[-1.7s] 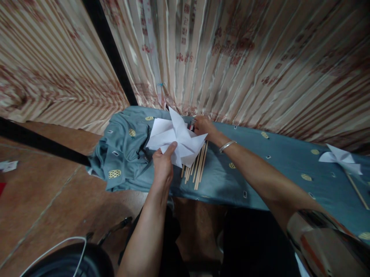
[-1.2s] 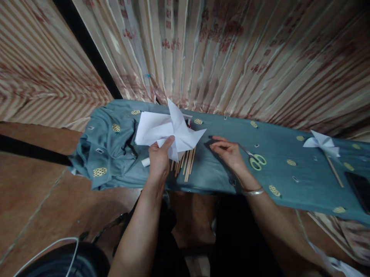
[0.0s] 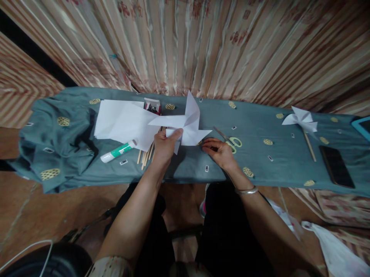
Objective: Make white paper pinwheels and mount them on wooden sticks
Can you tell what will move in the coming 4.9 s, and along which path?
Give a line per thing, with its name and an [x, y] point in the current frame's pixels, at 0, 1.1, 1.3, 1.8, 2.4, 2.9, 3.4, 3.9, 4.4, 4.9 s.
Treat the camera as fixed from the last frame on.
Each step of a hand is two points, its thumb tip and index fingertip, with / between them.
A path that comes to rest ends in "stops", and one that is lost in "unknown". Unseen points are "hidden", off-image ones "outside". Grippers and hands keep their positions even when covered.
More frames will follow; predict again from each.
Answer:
white paper pinwheel: [184, 127] [200, 137] stops
left hand: [184, 130]/[182, 132] [199, 141]/[199, 145] [200, 142]/[201, 145] [201, 142]/[201, 141] [201, 143]/[201, 141] [201, 143]/[201, 141] [201, 143]/[201, 142] [200, 144]/[200, 142] stops

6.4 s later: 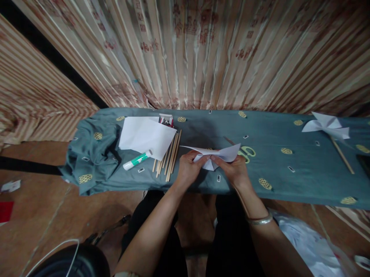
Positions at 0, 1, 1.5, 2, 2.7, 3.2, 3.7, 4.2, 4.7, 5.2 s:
white paper pinwheel: [210, 155] [211, 155] [211, 155] [209, 155] [209, 153] [208, 153] [208, 154] [209, 156] [209, 159] [225, 156]
left hand: [210, 156]/[209, 157] [211, 155]/[210, 157] [210, 155]/[208, 158] [207, 155]/[208, 156] [207, 153]/[207, 155] [208, 155]/[206, 156] [208, 157]/[206, 156] [210, 159]/[208, 157] [210, 162]/[208, 159] [181, 148]/[183, 140]
right hand: [211, 157]/[213, 156] [211, 156]/[211, 156] [210, 156]/[211, 156] [208, 156]/[209, 155] [208, 154]/[209, 154] [208, 154]/[209, 152] [207, 155]/[209, 151] [209, 157]/[209, 153] [209, 161]/[210, 156] [225, 158]/[227, 151]

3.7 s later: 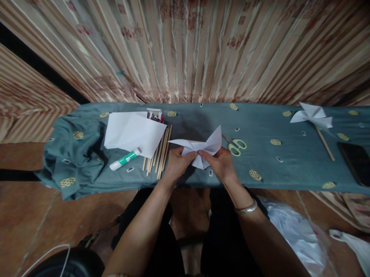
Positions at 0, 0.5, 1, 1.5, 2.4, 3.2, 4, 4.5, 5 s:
white paper pinwheel: [198, 149] [200, 151] [200, 154] [215, 151] [221, 156] [222, 190] [219, 184] [223, 177] [213, 157]
wooden stick: hidden hidden hidden hidden [174, 141] [210, 163] [215, 164] [219, 161] hidden
left hand: [198, 153]/[197, 152] [201, 154]/[199, 152] [201, 158]/[199, 155] [172, 145]/[174, 136] [176, 139]/[179, 136] [212, 171]/[213, 166] [207, 173]/[205, 170] [213, 176]/[208, 174] [207, 170]/[206, 170]
right hand: [198, 151]/[199, 146] [199, 153]/[200, 148] [199, 156]/[201, 151] [216, 153]/[218, 146] [222, 158]/[222, 155] [236, 186]/[238, 184] [232, 184]/[230, 177] [227, 176]/[227, 171] [213, 158]/[214, 154]

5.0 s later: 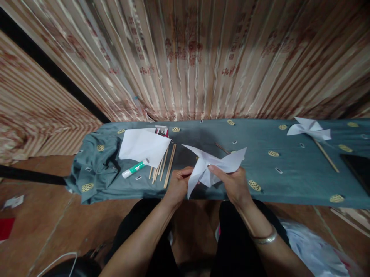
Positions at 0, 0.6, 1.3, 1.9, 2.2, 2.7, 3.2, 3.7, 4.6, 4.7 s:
white paper pinwheel: [209, 165] [207, 164] [203, 166] [202, 166] [202, 163] [203, 162] [203, 162] [205, 159] [205, 156] [205, 156]
left hand: [204, 177]/[203, 177] [199, 177]/[201, 179] [198, 176]/[198, 179] [197, 176]/[196, 181] [200, 173]/[196, 179] [204, 173]/[197, 178] [203, 173]/[198, 177] [200, 169]/[199, 170] [200, 170]/[202, 162] [199, 169]/[201, 163]
right hand: [208, 166]/[210, 163] [207, 165]/[208, 164] [203, 166]/[202, 166] [202, 166]/[202, 165] [202, 165]/[204, 164] [203, 164]/[205, 162] [203, 163]/[206, 161] [206, 161]/[207, 158] [204, 156]/[206, 155] [204, 156]/[206, 156]

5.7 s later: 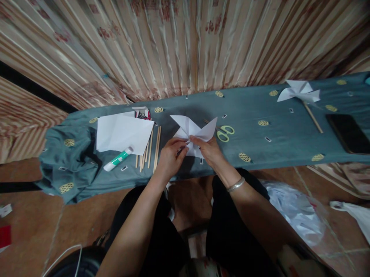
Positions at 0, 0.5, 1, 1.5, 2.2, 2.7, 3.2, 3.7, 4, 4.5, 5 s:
white paper pinwheel: [191, 135] [191, 134] [191, 134] [192, 134] [192, 134] [192, 136] [192, 136] [194, 134] [202, 129] [190, 141] [188, 142]
wooden stick: hidden hidden hidden hidden hidden hidden hidden hidden [182, 155] [181, 170] [175, 171]
left hand: [187, 148]/[190, 147] [190, 147]/[189, 151] [190, 146]/[192, 149] [191, 148]/[194, 148] [190, 144]/[192, 147] [189, 143]/[191, 148] [188, 151]/[189, 149] [185, 150]/[186, 145] [175, 142]/[168, 134] [191, 146]/[188, 142] [190, 146]/[186, 145]
right hand: [189, 136]/[192, 136] [190, 135]/[193, 135] [191, 136]/[193, 134] [191, 136]/[193, 135] [191, 137]/[193, 136] [191, 137]/[192, 135] [193, 136]/[194, 133] [193, 134]/[196, 133] [202, 128]/[205, 125] [190, 143]/[190, 137] [188, 145]/[189, 140]

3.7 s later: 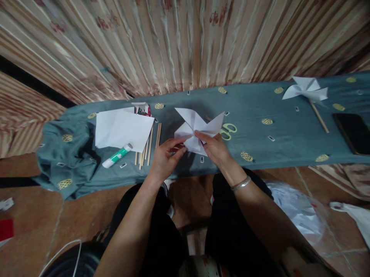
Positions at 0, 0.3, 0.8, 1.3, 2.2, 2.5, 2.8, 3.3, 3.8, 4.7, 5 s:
white paper pinwheel: [195, 132] [203, 126] [191, 139] [188, 140] [185, 138] [183, 135] [181, 134] [182, 133] [179, 135] stops
wooden stick: hidden [182, 153] [181, 169] [175, 169] stops
left hand: [186, 148]/[186, 143] [175, 140]/[168, 131] [192, 143]/[189, 140] [191, 144]/[187, 143] [187, 141]/[184, 139] [184, 139]/[181, 137] [182, 138]/[178, 137] [183, 138]/[180, 137] stops
right hand: [194, 132]/[197, 130] [203, 126]/[207, 123] [191, 141]/[191, 134] [189, 143]/[190, 138] [185, 140]/[186, 133] [185, 139]/[186, 131] [189, 136]/[191, 130] [192, 143]/[185, 138] [187, 144]/[178, 139] stops

